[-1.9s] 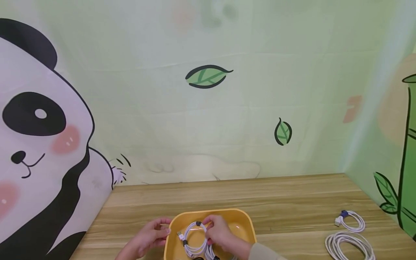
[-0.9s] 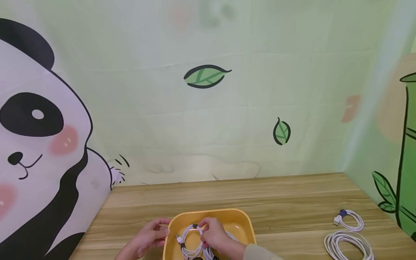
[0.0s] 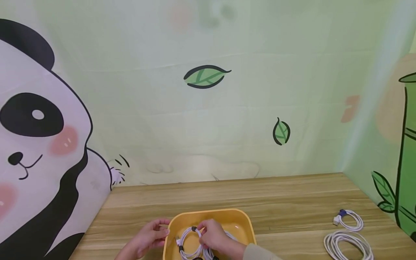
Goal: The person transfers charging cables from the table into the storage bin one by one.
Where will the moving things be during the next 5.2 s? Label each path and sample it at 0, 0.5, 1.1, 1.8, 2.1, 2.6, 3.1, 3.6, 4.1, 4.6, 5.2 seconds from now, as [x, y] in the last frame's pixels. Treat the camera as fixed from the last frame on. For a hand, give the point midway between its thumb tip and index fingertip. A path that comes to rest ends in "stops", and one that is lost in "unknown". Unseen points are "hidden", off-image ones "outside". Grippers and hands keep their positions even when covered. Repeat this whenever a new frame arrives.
right hand: [197, 229] [197, 227] [199, 223] [210, 212] [213, 210] [222, 203] [232, 199] [241, 198] [250, 201] [260, 202] [270, 201]

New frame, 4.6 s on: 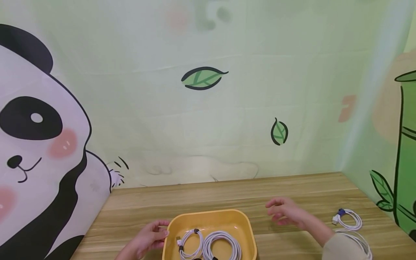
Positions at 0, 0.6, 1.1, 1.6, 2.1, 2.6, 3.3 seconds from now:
right hand: [259, 202] [269, 201] [277, 201] [286, 202] [296, 203] [304, 204] [316, 206]

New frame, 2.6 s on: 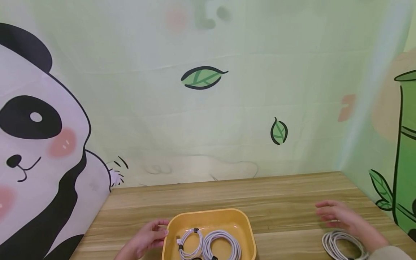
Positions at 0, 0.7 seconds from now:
right hand: [304, 203] [315, 205]

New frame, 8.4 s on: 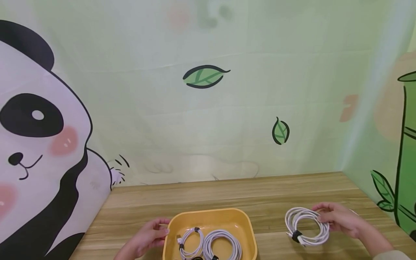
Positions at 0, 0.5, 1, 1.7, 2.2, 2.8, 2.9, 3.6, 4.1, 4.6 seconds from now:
large white coiled cable with black tie: hidden hidden [295, 218] [283, 216] [278, 214] [268, 214] [266, 214] [254, 216] [246, 217] [238, 218]

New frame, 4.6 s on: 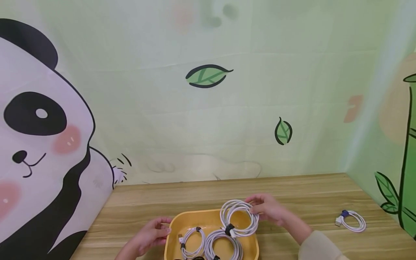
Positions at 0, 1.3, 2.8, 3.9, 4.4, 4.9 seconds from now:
large white coiled cable with black tie: [239, 218] [219, 226] [213, 231] stops
right hand: [242, 202] [223, 208] [218, 214] stops

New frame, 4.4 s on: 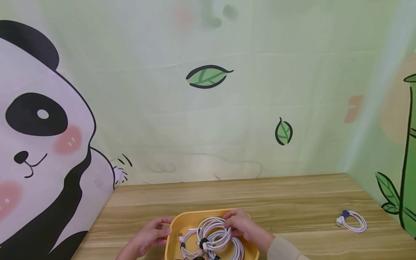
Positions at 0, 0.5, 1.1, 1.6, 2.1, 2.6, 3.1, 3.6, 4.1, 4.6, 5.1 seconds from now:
right hand: [219, 215] [220, 214] [221, 211] [224, 207] [227, 205] [233, 201] [242, 197] [250, 196] [257, 195] [265, 196] [273, 197]

